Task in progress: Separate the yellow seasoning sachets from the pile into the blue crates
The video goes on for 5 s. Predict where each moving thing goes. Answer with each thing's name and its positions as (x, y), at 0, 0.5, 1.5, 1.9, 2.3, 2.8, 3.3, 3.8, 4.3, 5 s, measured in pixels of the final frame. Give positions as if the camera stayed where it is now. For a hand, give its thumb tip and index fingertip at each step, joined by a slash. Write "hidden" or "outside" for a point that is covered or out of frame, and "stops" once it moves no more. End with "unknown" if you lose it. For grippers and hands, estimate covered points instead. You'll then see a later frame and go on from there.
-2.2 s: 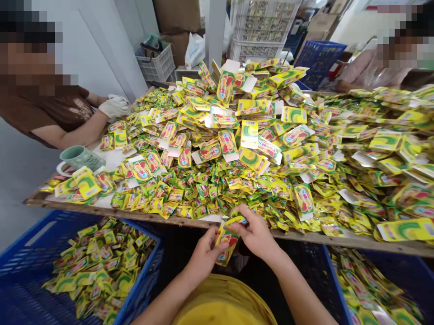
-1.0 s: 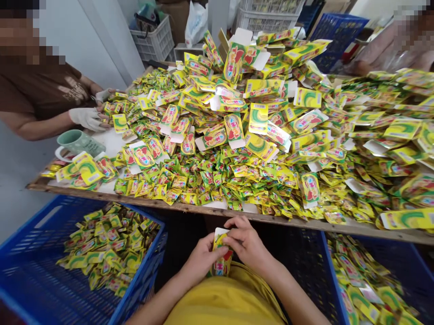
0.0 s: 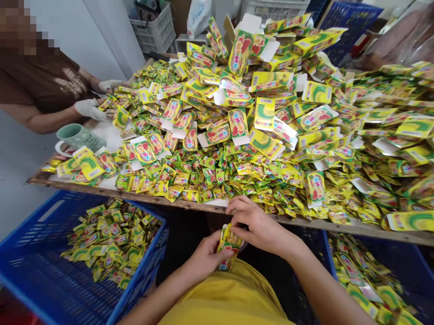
yellow printed carton: (227, 253) (223, 249) (221, 254) (221, 252) (221, 255) (212, 247) hidden hidden hidden hidden
bunch of yellow-green sachets: hidden hidden hidden hidden hidden hidden (292, 196) (275, 218) (275, 230) (291, 221)
left hand: (236, 251)/(235, 244) (232, 254)/(233, 241) (222, 232)/(223, 230) (224, 232)/(225, 231) (225, 237)/(227, 238) (210, 234)/(210, 230) (159, 210)/(159, 207) (275, 218)/(272, 216) (275, 238)/(275, 236) (287, 224)/(279, 225)
right hand: (230, 227)/(232, 234) (219, 247)/(219, 249) (228, 231)/(224, 234) (227, 234)/(225, 233) (227, 239)/(226, 241) (247, 230)/(238, 227) (280, 194)/(288, 193) (276, 216)/(273, 215) (274, 229)/(270, 227) (296, 225)/(292, 219)

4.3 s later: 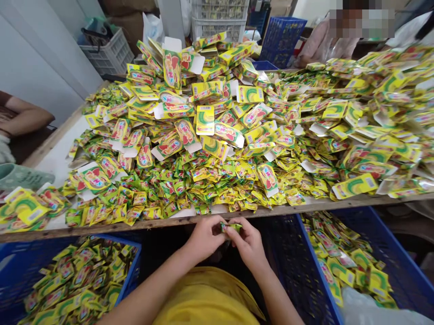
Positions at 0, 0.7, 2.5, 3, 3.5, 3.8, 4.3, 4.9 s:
yellow printed carton: (94, 178) (94, 178) (187, 221) (194, 240) (201, 260) (198, 264) (200, 266) (201, 268)
bunch of yellow-green sachets: (231, 228) (242, 216) (198, 207) (205, 233) (200, 239) (197, 243) (200, 250) (203, 257)
left hand: (230, 236)/(230, 234) (238, 220)/(231, 223) (181, 223)/(183, 226) unknown
right hand: (228, 228)/(228, 227) (246, 219)/(245, 213) (194, 213)/(188, 207) (208, 239)/(208, 239) (196, 245)/(196, 241) (203, 241)/(196, 241) unknown

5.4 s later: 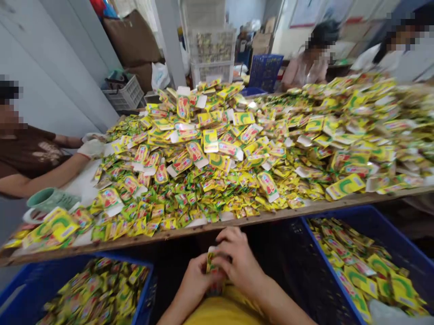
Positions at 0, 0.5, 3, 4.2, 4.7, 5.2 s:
yellow printed carton: (268, 185) (268, 185) (268, 185) (268, 185) (277, 183) (234, 220)
bunch of yellow-green sachets: hidden hidden hidden (223, 187) (318, 209) (243, 213)
left hand: (224, 277)/(223, 267) (214, 264)/(220, 257) (114, 257)/(114, 262) (220, 191)/(215, 185) (276, 189)/(286, 185) (240, 225)/(237, 209)
right hand: (214, 263)/(212, 263) (217, 263)/(220, 254) (235, 177)/(234, 175) (226, 193)/(228, 188) (319, 209)/(317, 207) (241, 215)/(239, 220)

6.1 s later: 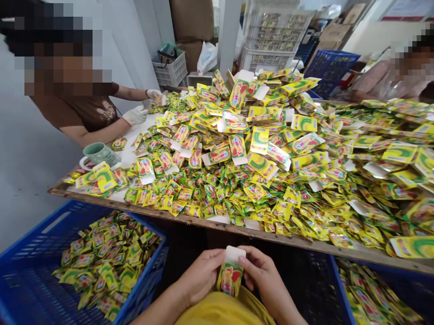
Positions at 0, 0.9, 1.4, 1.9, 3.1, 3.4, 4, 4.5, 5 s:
yellow printed carton: (237, 148) (237, 148) (237, 148) (237, 148) (237, 148) (237, 148) (237, 225) (238, 274) (227, 270)
bunch of yellow-green sachets: hidden hidden hidden hidden (272, 201) (289, 210) (262, 212) (249, 251) hidden
left hand: (231, 254)/(238, 258) (235, 249)/(236, 249) (239, 273)/(241, 268) (115, 247)/(102, 249) (264, 197)/(265, 196) (262, 165)/(278, 154) (254, 226)/(252, 215) (251, 273)/(246, 259) (239, 271)/(238, 257)
right hand: (239, 255)/(235, 250) (238, 251)/(235, 255) (243, 268)/(236, 271) (224, 198)/(217, 186) (270, 201)/(268, 200) (286, 208)/(282, 211) (260, 213)/(256, 208) (245, 254)/(245, 251) (232, 261)/(228, 266)

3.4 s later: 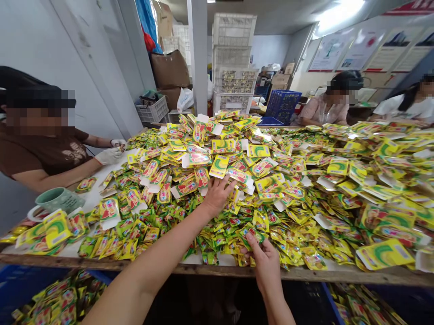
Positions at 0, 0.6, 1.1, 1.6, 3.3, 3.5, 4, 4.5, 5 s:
yellow printed carton: (203, 179) (202, 264) outside outside hidden hidden hidden hidden hidden
yellow printed carton: (219, 166) (219, 166) (219, 166) (219, 166) (219, 166) (219, 166) (219, 166) (215, 196) (207, 270)
bunch of yellow-green sachets: (252, 237) (219, 244) (213, 296) hidden hidden hidden hidden hidden hidden
bunch of yellow-green sachets: hidden hidden hidden hidden hidden (253, 241) (188, 249) (231, 250) (226, 268)
left hand: (224, 192)/(236, 180) (213, 263)/(213, 250) outside/(210, 309) outside/(200, 308) (57, 314)/(50, 321) (127, 270)/(130, 269) (181, 251)/(183, 258) (220, 211)/(218, 196) (212, 271)/(217, 262)
right hand: (247, 235)/(247, 237) (216, 247)/(214, 241) (209, 302)/(207, 298) (190, 316)/(188, 324) (254, 246)/(252, 229) (254, 243)/(252, 231) (185, 250)/(192, 245) (228, 242)/(229, 244) (227, 261)/(224, 258)

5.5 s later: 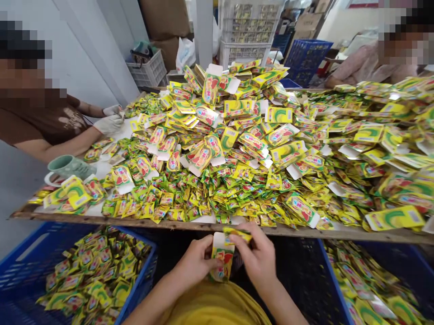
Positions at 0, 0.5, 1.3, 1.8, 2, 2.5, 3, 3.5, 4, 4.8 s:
yellow printed carton: (222, 256) (220, 275) (217, 270) (215, 278) (214, 277) (216, 281) hidden hidden hidden hidden
yellow printed carton: (302, 209) (302, 209) (302, 209) (302, 209) (302, 209) (302, 209) (302, 209) (302, 209) (302, 209) (293, 228)
bunch of yellow-green sachets: hidden hidden hidden hidden hidden hidden (226, 190) (228, 203) (259, 213) (341, 235)
left hand: (223, 266)/(228, 248) (224, 279)/(226, 272) (223, 276)/(226, 259) (213, 255)/(215, 254) (214, 255)/(216, 253) (219, 277)/(221, 273) (115, 254)/(108, 255) (224, 201)/(222, 194) (260, 216)/(257, 210) (304, 236)/(306, 221)
right hand: (235, 234)/(236, 231) (226, 262)/(216, 267) (226, 251)/(225, 249) (217, 253)/(214, 256) (216, 255)/(215, 255) (222, 274)/(216, 274) (227, 190)/(221, 187) (233, 197)/(234, 195) (267, 207)/(264, 205) (342, 236)/(337, 238)

